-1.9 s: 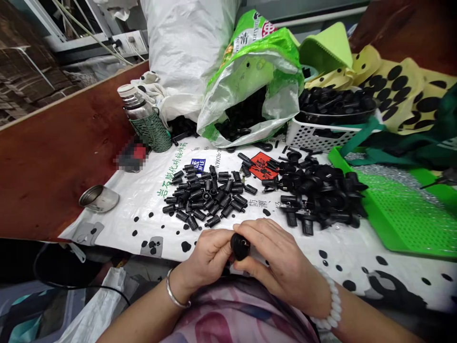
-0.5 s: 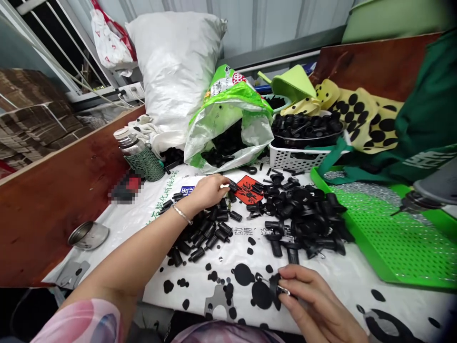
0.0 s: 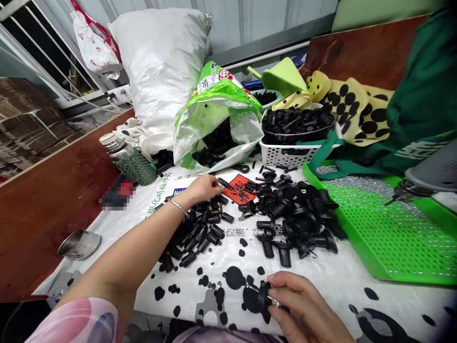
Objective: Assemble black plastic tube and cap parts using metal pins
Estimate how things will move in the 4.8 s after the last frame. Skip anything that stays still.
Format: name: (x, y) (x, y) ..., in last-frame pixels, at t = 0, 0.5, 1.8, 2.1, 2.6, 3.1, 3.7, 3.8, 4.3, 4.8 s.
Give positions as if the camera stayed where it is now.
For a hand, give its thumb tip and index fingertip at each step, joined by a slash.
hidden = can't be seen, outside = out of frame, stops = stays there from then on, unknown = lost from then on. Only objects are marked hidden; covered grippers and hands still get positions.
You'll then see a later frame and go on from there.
black round cap with metal pin: (263, 296) (261, 298) (228, 279) (228, 282) (224, 292) (214, 288) (215, 282) (215, 285) (219, 265) (213, 258)
black plastic tube: hidden hidden (216, 276) (218, 275) (214, 286) (206, 284) (207, 279) (206, 281) (207, 264) (201, 261)
left hand: (223, 188)/(218, 191) (223, 202)/(230, 199) (211, 261)/(219, 266) (212, 261)/(220, 267) (210, 270)/(214, 277) (199, 274)/(208, 272) (201, 265)/(205, 270) (202, 268)/(204, 273) (208, 270)/(209, 263) (193, 258)/(205, 252)

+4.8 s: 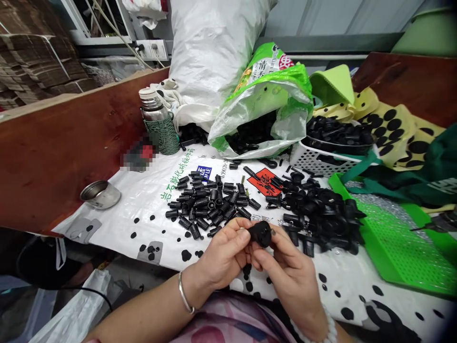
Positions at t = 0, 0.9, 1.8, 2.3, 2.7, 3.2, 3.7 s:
black round cap with metal pin: (262, 233) (272, 237) (253, 231) (247, 230) (248, 233) (252, 236) (253, 232)
black plastic tube: (251, 233) hidden (260, 235) (256, 237) (256, 241) (258, 242) (261, 240)
left hand: (248, 229)/(250, 228) (258, 257)/(290, 241) (250, 238)/(254, 219) (245, 238)/(250, 219) (243, 243)/(251, 222) (244, 245)/(255, 224) (245, 239)/(256, 223)
right hand: (259, 249)/(256, 229) (264, 254)/(262, 243) (266, 240)/(261, 224) (265, 245)/(258, 251) (262, 235)/(252, 257) (260, 243)/(253, 257) (258, 245)/(258, 256)

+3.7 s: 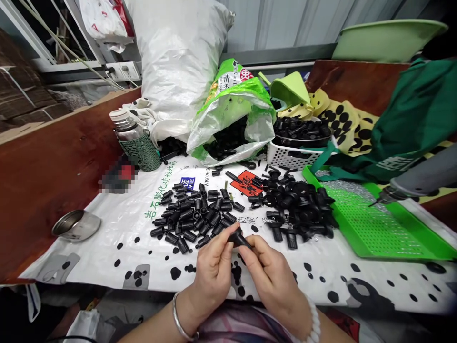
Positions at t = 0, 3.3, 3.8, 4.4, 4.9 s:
handful of black plastic parts: hidden (224, 159) (205, 180) hidden hidden
left hand: (229, 245)/(237, 226) (225, 162)/(228, 153) (210, 185)/(211, 175) (188, 227)/(194, 218) (181, 250)/(190, 244)

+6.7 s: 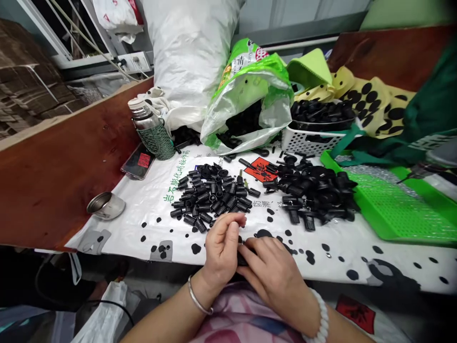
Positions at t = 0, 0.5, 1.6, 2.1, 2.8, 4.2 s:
black round plastic cap: (241, 255) (254, 229) (251, 232) (244, 242) (225, 231) (233, 231)
left hand: (234, 224)/(245, 217) (242, 227)/(246, 215) (247, 237)/(247, 224) (243, 240)/(247, 237) (223, 222)/(220, 222) (237, 237)/(233, 221)
right hand: (241, 262)/(238, 247) (252, 231)/(256, 213) (255, 234)/(248, 245) (244, 250)/(244, 259) (242, 175)/(243, 175) (244, 228)/(234, 227)

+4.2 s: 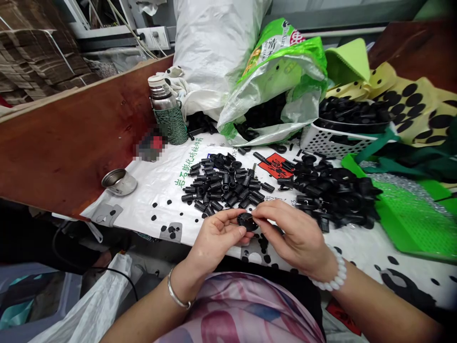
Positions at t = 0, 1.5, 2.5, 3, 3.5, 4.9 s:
black round plastic cap: (247, 222) (263, 225) (261, 229) (260, 228) (260, 233) (306, 247)
metal pin: (254, 218) hidden hidden (263, 224) hidden (314, 244)
left hand: (252, 228)/(247, 213) (267, 234)/(259, 218) (260, 227)/(261, 220) (251, 229)/(264, 221) (251, 231)/(261, 234) (268, 197)/(271, 190)
right hand: (262, 220)/(252, 218) (276, 233)/(272, 229) (268, 227)/(263, 228) (265, 239)/(260, 212) (257, 248)/(257, 219) (317, 247)/(313, 243)

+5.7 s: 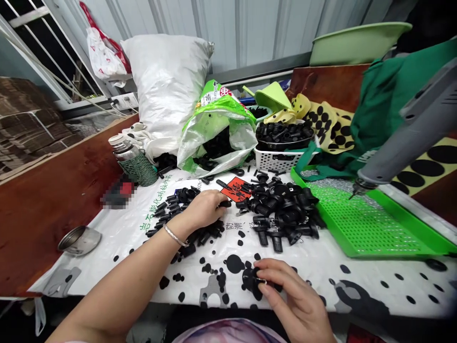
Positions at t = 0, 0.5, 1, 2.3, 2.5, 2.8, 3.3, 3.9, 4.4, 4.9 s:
black round plastic cap: (256, 280) (247, 261) (214, 257) (217, 284) (217, 274) (216, 279) (219, 270) (215, 265) (248, 224) hidden
metal pin: (263, 281) (256, 258) (222, 255) (225, 282) (223, 273) hidden hidden hidden hidden hidden
black plastic tube: (225, 204) (208, 229) (190, 247) (208, 280) (207, 271) (205, 275) (208, 270) (204, 263) (239, 223) hidden
left hand: (225, 208)/(230, 205) (205, 226)/(211, 225) (186, 249)/(194, 240) (202, 272)/(214, 271) (208, 274)/(213, 264) (207, 277)/(212, 269) (210, 277)/(214, 267) (205, 268)/(209, 260) (210, 268)/(206, 240) (204, 259)/(208, 243)
right hand: (266, 285)/(259, 278) (256, 264)/(250, 258) (225, 259)/(216, 254) (231, 294)/(209, 267) (222, 295)/(214, 254) (225, 292)/(209, 261) (218, 266)/(223, 287) (207, 276)/(211, 258) (251, 226)/(252, 218) (282, 184)/(292, 185)

